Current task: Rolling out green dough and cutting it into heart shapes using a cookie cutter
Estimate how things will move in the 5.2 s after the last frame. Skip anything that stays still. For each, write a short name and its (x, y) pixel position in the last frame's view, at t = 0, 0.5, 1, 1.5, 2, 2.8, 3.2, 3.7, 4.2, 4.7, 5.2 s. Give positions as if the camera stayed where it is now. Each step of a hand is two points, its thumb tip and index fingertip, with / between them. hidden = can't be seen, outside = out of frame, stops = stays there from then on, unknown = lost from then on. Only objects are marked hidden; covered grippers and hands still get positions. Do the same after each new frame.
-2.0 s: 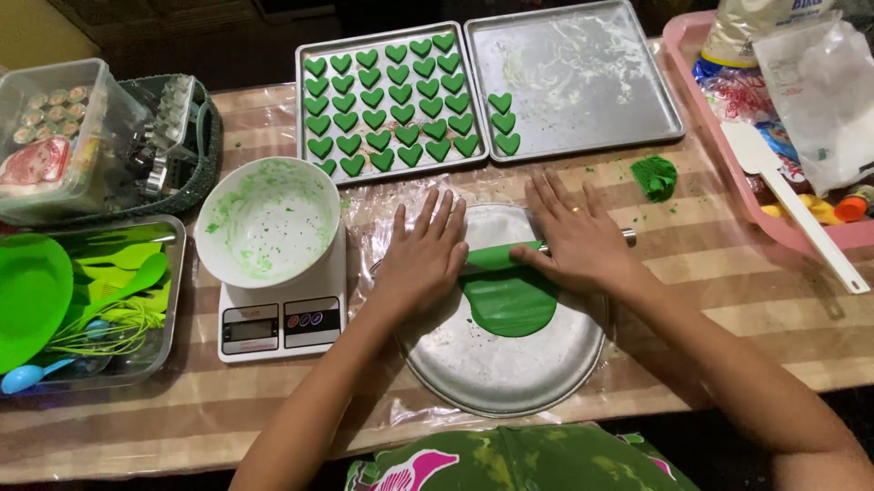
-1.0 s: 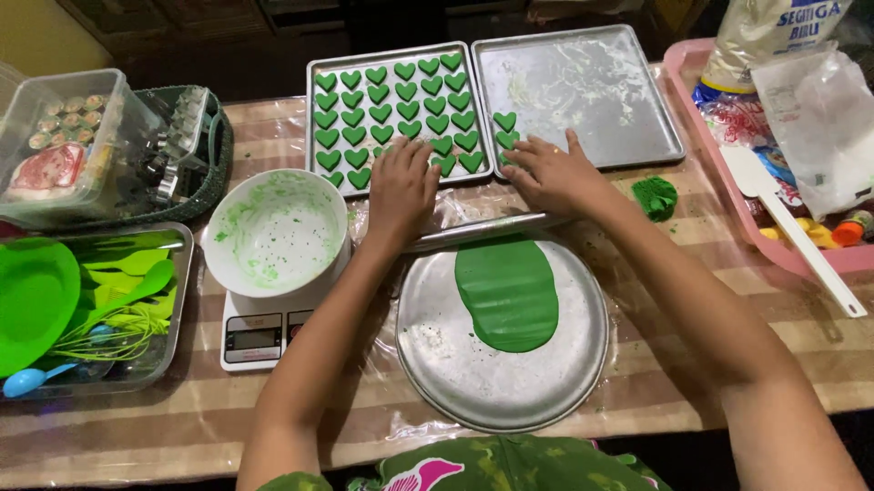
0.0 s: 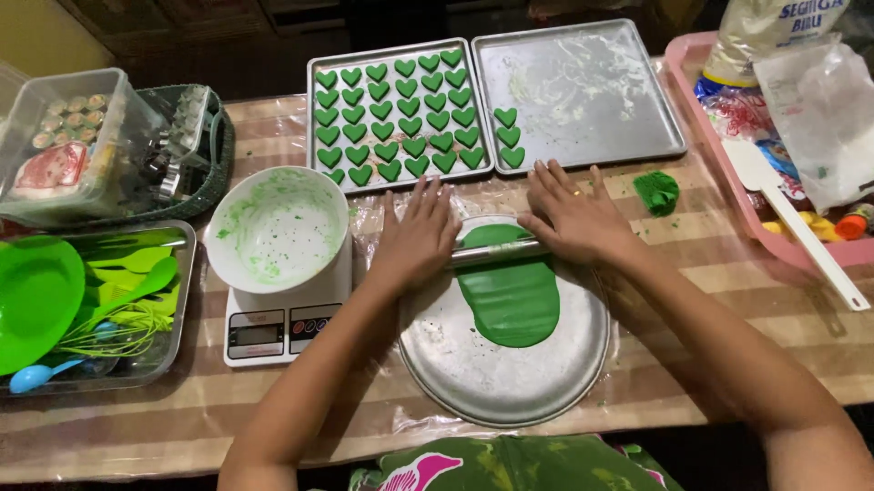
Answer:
steel rolling pin: (497, 251) (509, 282) (516, 293) (520, 319) (540, 339) (780, 114) (730, 131) (735, 151) stops
metal heart cookie cutter: (391, 272) (391, 272) (391, 272) (391, 272) (391, 272) (391, 272) (411, 251) (438, 224) (471, 222) (478, 229) (470, 235)
left hand: (461, 224)/(449, 191) (480, 296)/(463, 248) (487, 274)/(478, 234) (487, 340)/(489, 290) (467, 375)/(503, 341) (377, 294)/(388, 252) (379, 281)/(400, 250) (449, 242)/(456, 215) (476, 235)/(474, 220) (476, 241)/(482, 227) (459, 245)/(472, 224)
right hand: (515, 218)/(528, 180) (553, 270)/(553, 215) (540, 258)/(539, 213) (552, 313)/(553, 261) (573, 352)/(565, 287) (794, 179)/(815, 161) (750, 167)/(769, 143) (519, 257)/(505, 220) (482, 245)/(476, 218) (488, 242)/(478, 217) (487, 233)/(483, 225)

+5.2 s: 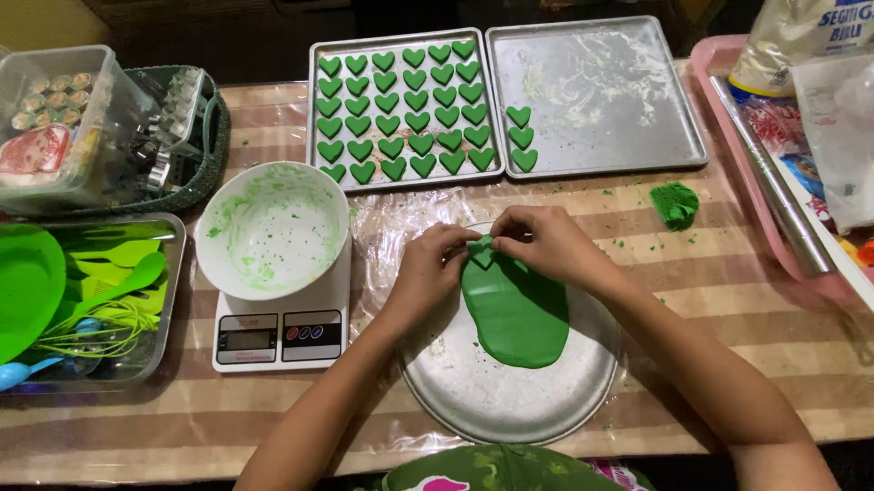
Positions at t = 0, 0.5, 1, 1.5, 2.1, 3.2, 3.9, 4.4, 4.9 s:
left hand: (466, 256)/(481, 235) (477, 254)/(480, 233) (485, 258)/(485, 241) (482, 257)/(475, 244) (481, 256)/(477, 250) (466, 263)/(468, 246) (470, 267)/(471, 264) (474, 268)/(471, 256) (472, 268)/(466, 265)
right hand: (497, 245)/(493, 237) (498, 254)/(485, 219) (500, 250)/(479, 213) (499, 261)/(492, 232) (506, 265)/(495, 236) (499, 263)/(487, 238) (493, 265)/(486, 239) (494, 269)/(485, 239) (497, 269)/(506, 256)

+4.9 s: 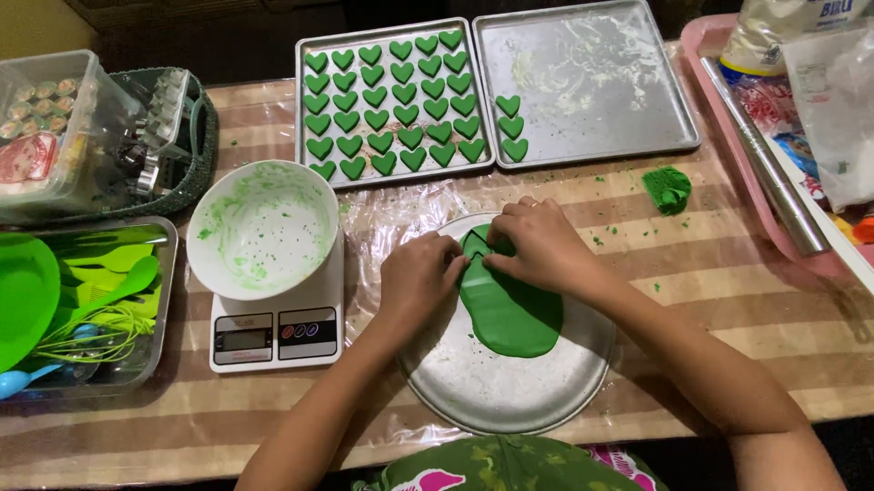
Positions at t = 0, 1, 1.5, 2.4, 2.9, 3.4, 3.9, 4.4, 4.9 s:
metal heart cookie cutter: (474, 245) (475, 245) (474, 243) (475, 248) (477, 244) (509, 238) (504, 234) stops
left hand: (463, 259)/(457, 256) (468, 259)/(457, 254) (468, 259)/(457, 250) (467, 262)/(457, 252) (465, 247)/(456, 252) (463, 234)/(467, 225) (461, 241)/(465, 235) (461, 242)/(467, 236) (478, 257)/(482, 234)
right hand: (488, 259)/(497, 246) (479, 255)/(494, 243) (480, 256)/(495, 241) (481, 254)/(495, 243) (483, 247)/(492, 241) (520, 223)/(526, 222) (516, 220)/(515, 215) (506, 225)/(509, 220) (514, 254)/(506, 221)

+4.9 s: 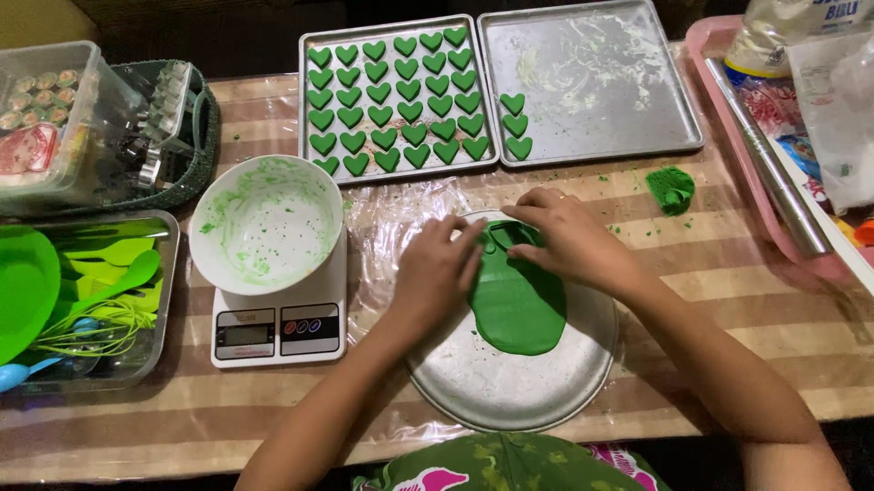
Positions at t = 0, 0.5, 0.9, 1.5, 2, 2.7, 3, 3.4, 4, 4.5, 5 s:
metal heart cookie cutter: (503, 237) (509, 239) (505, 237) (505, 237) (504, 239) (499, 238) (500, 238) (542, 225) (536, 244) stops
left hand: (480, 255)/(484, 232) (492, 261)/(495, 228) (482, 265)/(491, 228) (488, 265)/(494, 228) (480, 253)/(481, 227) (462, 252)/(468, 231) stops
right hand: (516, 253)/(508, 220) (520, 256)/(516, 213) (513, 250)/(509, 220) (513, 249)/(511, 224) (522, 242)/(514, 214) (501, 225)/(501, 218) (508, 230)/(506, 217) (552, 235)/(561, 226) (552, 234)/(542, 228) (537, 233)/(531, 236) (558, 227)/(548, 225)

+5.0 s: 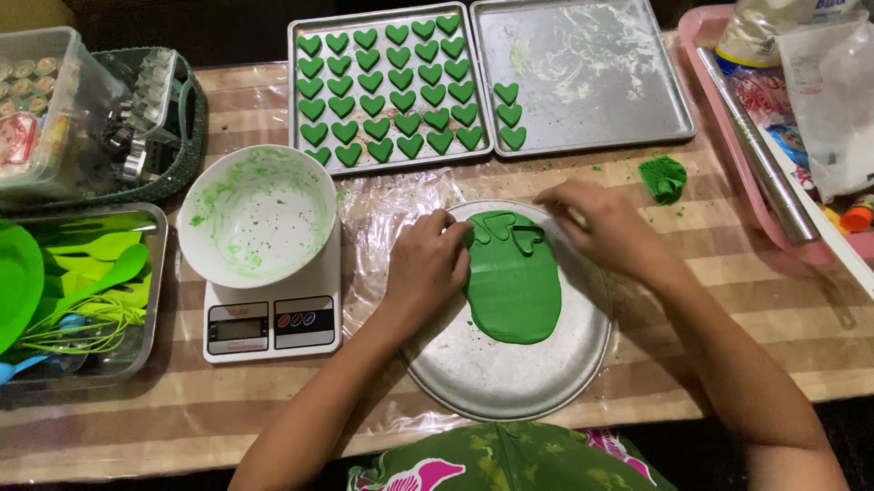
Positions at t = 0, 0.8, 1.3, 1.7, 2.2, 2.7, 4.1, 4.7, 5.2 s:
thin green dough scrap: hidden hidden hidden hidden (478, 215) (472, 221) (519, 190) hidden hidden
left hand: (462, 247)/(467, 229) (513, 278)/(522, 253) (519, 277)/(526, 250) (522, 272)/(525, 249) (462, 234)/(469, 219) (464, 224)/(466, 214) (460, 227)/(468, 215) (468, 239)/(479, 226) (475, 227)/(474, 222)
right hand: (554, 217)/(544, 215) (541, 240)/(533, 226) (546, 241)/(532, 233) (544, 241)/(535, 236) (521, 213)/(514, 205) (475, 220)/(477, 212) (525, 188)/(512, 175) (527, 203)/(521, 199) (531, 201)/(519, 197)

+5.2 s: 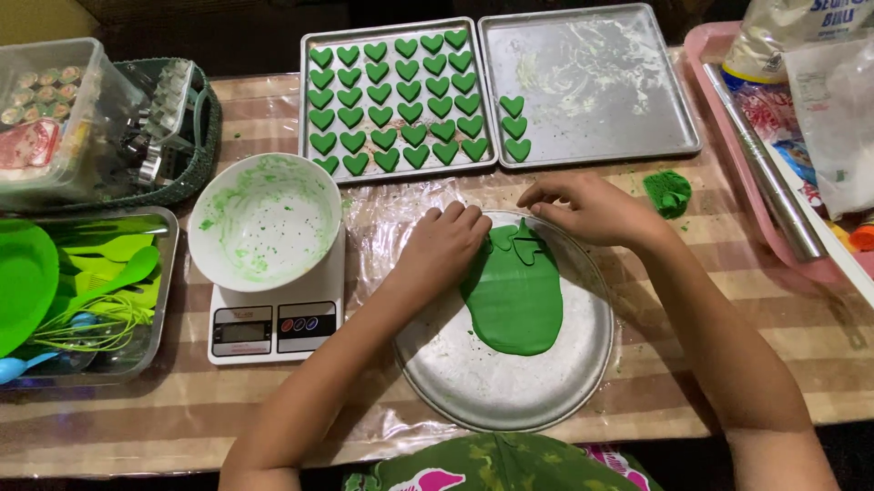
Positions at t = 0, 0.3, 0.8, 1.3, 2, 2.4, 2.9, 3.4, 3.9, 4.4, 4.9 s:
metal heart cookie cutter: (527, 248) (527, 248) (527, 248) (527, 248) (527, 248) (527, 248) (527, 248) (527, 248) (527, 248) (522, 240) (517, 231)
green dough heart: (485, 244) (484, 241) (479, 232) (508, 179) (515, 83) (510, 84) stops
left hand: (478, 237)/(477, 232) (472, 235)/(477, 232) (463, 244)/(470, 242) (494, 188)/(495, 173) (473, 297)/(481, 278) (473, 297)/(482, 289) (477, 304)/(486, 299) (476, 303)/(485, 299) (470, 300)/(480, 294) (465, 290)/(477, 285) (461, 289)/(473, 286)
right hand: (533, 212)/(521, 208) (534, 209)/(523, 208) (535, 208)/(523, 205) (523, 194)/(523, 162) (525, 78)/(524, 65) (519, 77)/(517, 65) (512, 82)/(509, 72) (513, 82)/(501, 74) (525, 94)/(504, 93) (512, 238)/(513, 231) (511, 229)/(504, 222)

